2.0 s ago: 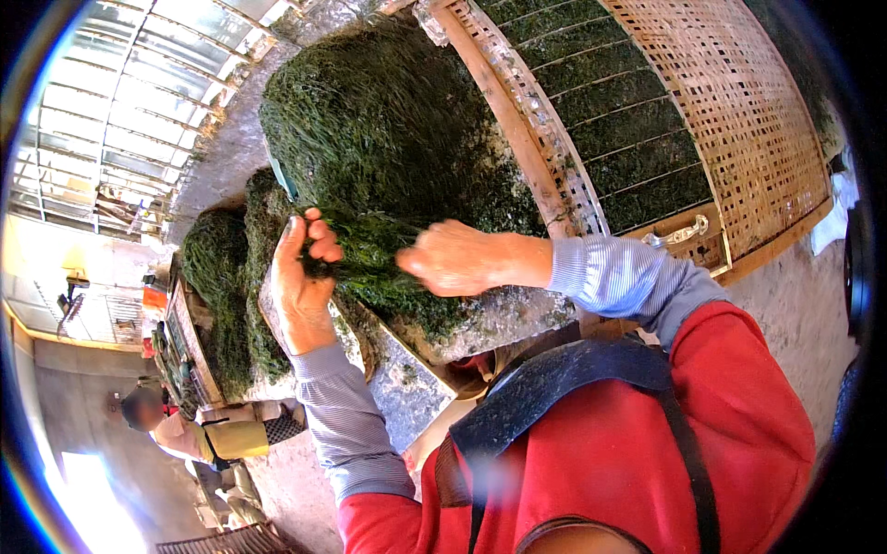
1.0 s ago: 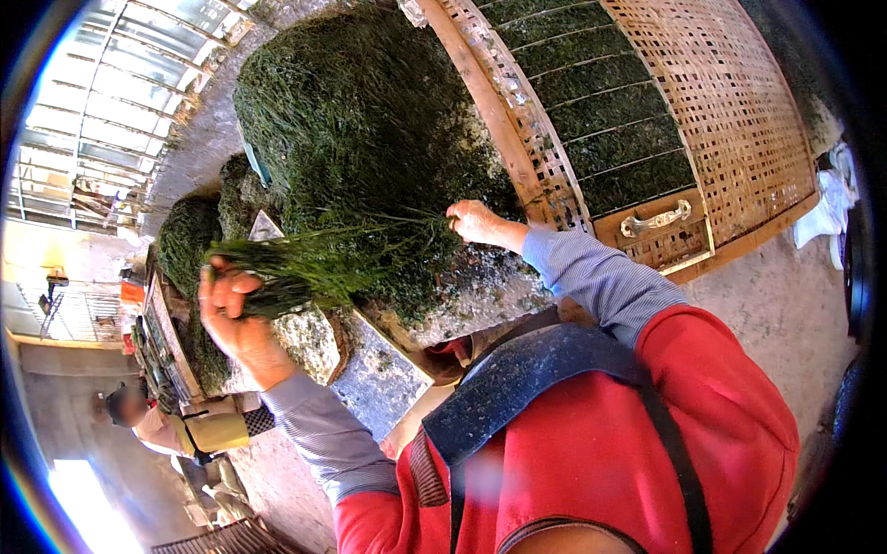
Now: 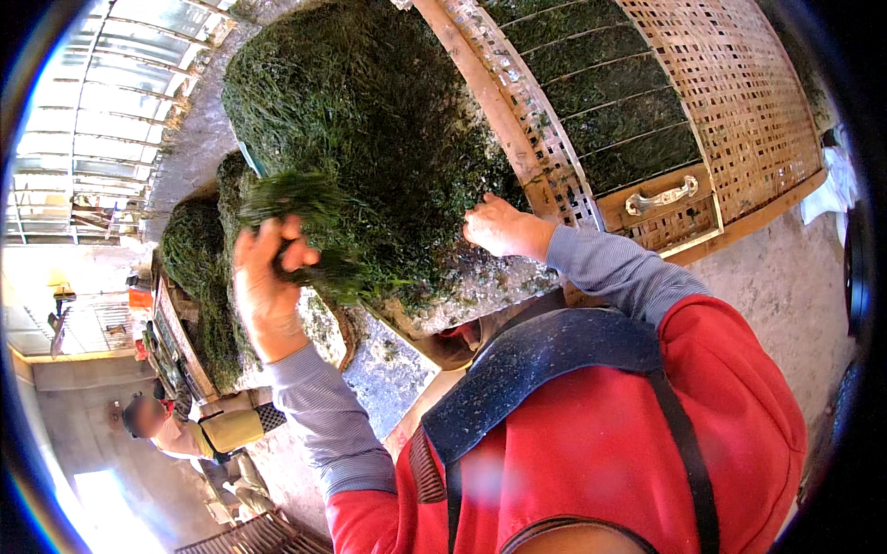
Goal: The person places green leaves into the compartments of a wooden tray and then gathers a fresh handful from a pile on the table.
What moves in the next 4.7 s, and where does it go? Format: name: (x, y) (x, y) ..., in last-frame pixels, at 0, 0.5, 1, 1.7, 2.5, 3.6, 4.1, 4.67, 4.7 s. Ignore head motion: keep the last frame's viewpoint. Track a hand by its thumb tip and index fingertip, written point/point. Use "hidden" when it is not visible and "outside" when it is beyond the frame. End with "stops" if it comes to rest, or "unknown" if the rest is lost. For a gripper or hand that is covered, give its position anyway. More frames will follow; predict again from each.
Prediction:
bunch of green seaweed strands: (302, 222) (435, 279) (577, 256) (675, 217) (627, 238) (613, 249) (615, 246) (649, 232) (647, 232)
left hand: (268, 220)/(276, 209) (430, 269)/(443, 258) (533, 301)/(536, 301) (616, 244)/(606, 248) (546, 261)/(545, 255) (499, 167)/(495, 151) (494, 238)/(494, 223) (623, 242)/(629, 222) (617, 246)/(622, 228)
right hand: (486, 236)/(482, 233) (441, 215)/(404, 256) (628, 173)/(614, 179) (724, 166)/(719, 165) (665, 218)/(674, 215) (675, 219)/(686, 218) (669, 219)/(681, 219) (662, 214)/(672, 214) (663, 214)/(672, 214)

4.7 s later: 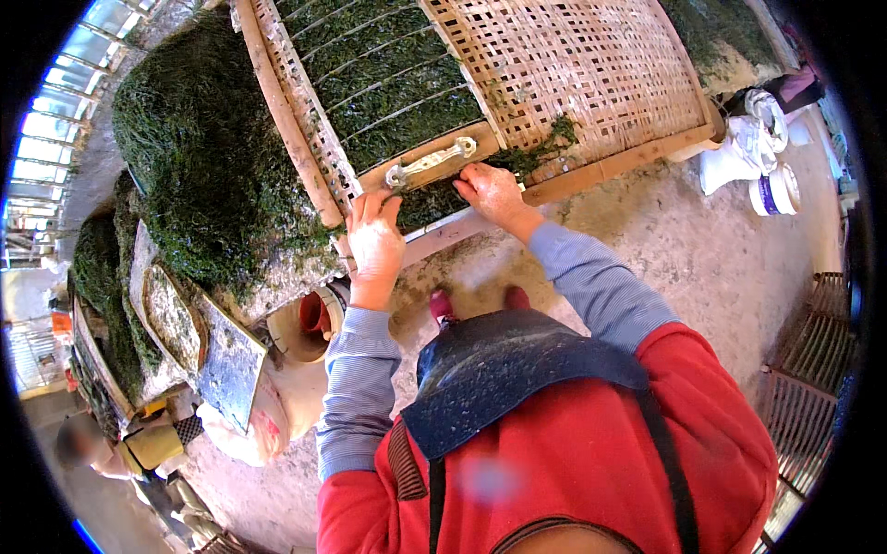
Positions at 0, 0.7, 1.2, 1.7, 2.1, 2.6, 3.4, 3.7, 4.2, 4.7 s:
bunch of green seaweed strands: (432, 204) (421, 209) (452, 193) (437, 203) (428, 206) (413, 213) (432, 203) (415, 211) (456, 194) (473, 186)
left hand: (391, 220)/(397, 202) (390, 245)/(396, 219) (415, 239)/(422, 208) (489, 211)/(497, 173) (500, 210)/(497, 178) (474, 185)/(470, 177) (412, 223)/(406, 216) (364, 240)/(363, 215) (398, 221)/(391, 211) (461, 204)/(459, 191)
right hand: (457, 184)/(471, 183) (437, 194)/(435, 185) (486, 194)/(489, 191) (524, 180)/(512, 144) (481, 159)/(466, 148) (498, 177)/(489, 176) (473, 198)/(471, 186) (449, 240)/(435, 216) (414, 263)/(396, 232) (420, 249)/(409, 232)

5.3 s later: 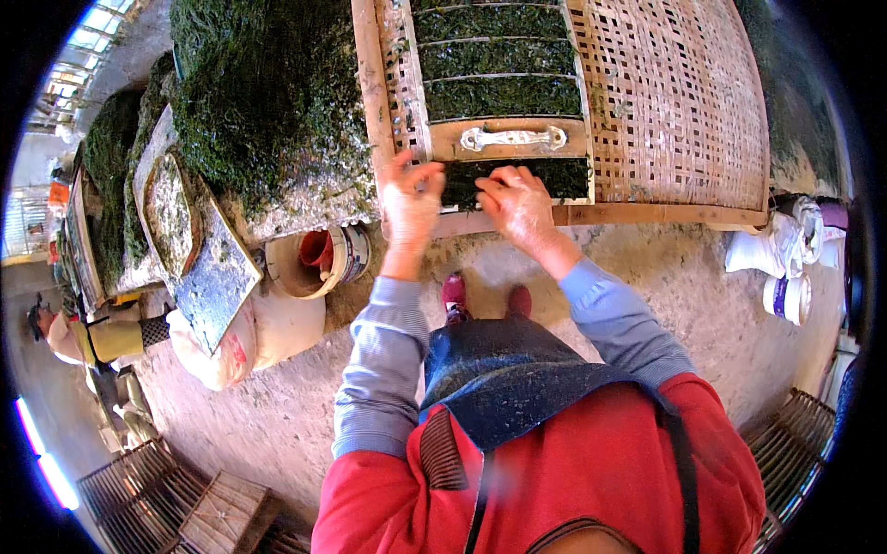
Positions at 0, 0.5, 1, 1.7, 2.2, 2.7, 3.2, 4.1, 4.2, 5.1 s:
bunch of green seaweed strands: (478, 181) (498, 184) (504, 183) (518, 178) (502, 177) (514, 188) (538, 180) (500, 181) (492, 178) (506, 182)
left hand: (439, 179)/(431, 165) (357, 141)/(360, 126) (430, 159)/(427, 146) (474, 205)/(494, 183) (472, 197)/(476, 189) (526, 170)/(523, 163) (508, 190)/(520, 181) (450, 191)/(446, 183) (451, 188)/(449, 179) (465, 197)/(464, 187)
right hand: (484, 198)/(485, 186) (482, 197)/(480, 191) (558, 145)/(556, 139) (554, 202)/(543, 187) (533, 205)/(522, 191) (531, 173)/(530, 165) (562, 207)/(554, 197) (525, 204)/(530, 187) (506, 201)/(518, 194) (528, 208)/(543, 182)

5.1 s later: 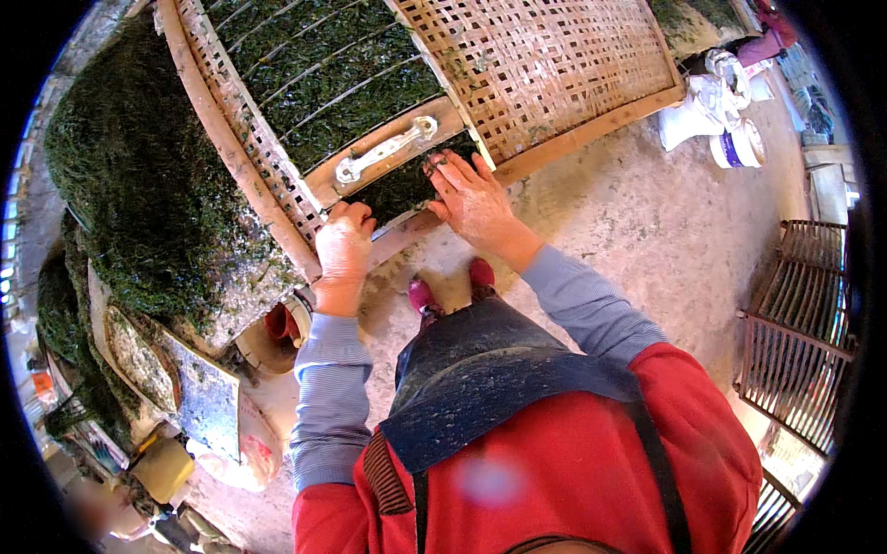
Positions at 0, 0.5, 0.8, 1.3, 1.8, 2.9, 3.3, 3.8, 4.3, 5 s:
wooden press block with metal handle: (385, 151) (385, 151) (385, 151) (373, 167) (390, 186) (233, 231) (233, 242) stops
ladder-like metal divider frame: (330, 66) (330, 66) (330, 66) (330, 66) (330, 66) (324, 81) (279, 38) outside outside outside
left hand: (371, 222)/(366, 213) (394, 207)/(386, 204) (370, 215)/(365, 208) (293, 221)/(287, 218) (377, 185)/(348, 153) (240, 261)/(231, 258) (335, 229)/(333, 227) (304, 249)/(306, 246) (399, 177)/(363, 161) (489, 123)/(468, 119)
right hand: (433, 204)/(436, 172) (430, 183)/(432, 174) (441, 170)/(453, 168) (391, 173)/(386, 160) (408, 194)/(391, 153) (484, 129)/(491, 140) (491, 120)/(488, 145) (560, 70)/(524, 124) (525, 62)/(522, 89) (574, 61)/(583, 75)

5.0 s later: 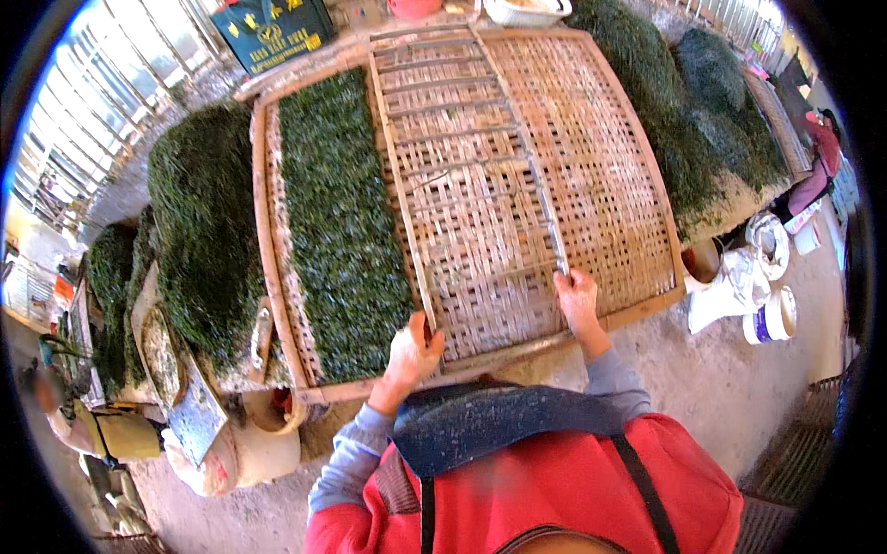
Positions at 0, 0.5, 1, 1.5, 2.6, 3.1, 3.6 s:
ladder-like metal divider frame: (464, 169) (474, 212) (475, 194) (434, 188) stops
gray board with raised wooden oval piece: (175, 377) (175, 377) (175, 377) (175, 377) (172, 379) (217, 369) (205, 338)
left hand: (440, 333)/(426, 326) (435, 328)/(425, 316) (462, 362)/(468, 336) (234, 397)/(211, 402) (174, 467)/(186, 469) (199, 425)/(208, 418) (177, 415)/(189, 404)
right hand: (556, 275)/(563, 287) (557, 273)/(564, 277) (564, 270)/(572, 276) (429, 277)/(432, 274) (171, 375)/(174, 375) (222, 357)/(233, 360) (233, 351)/(248, 353)

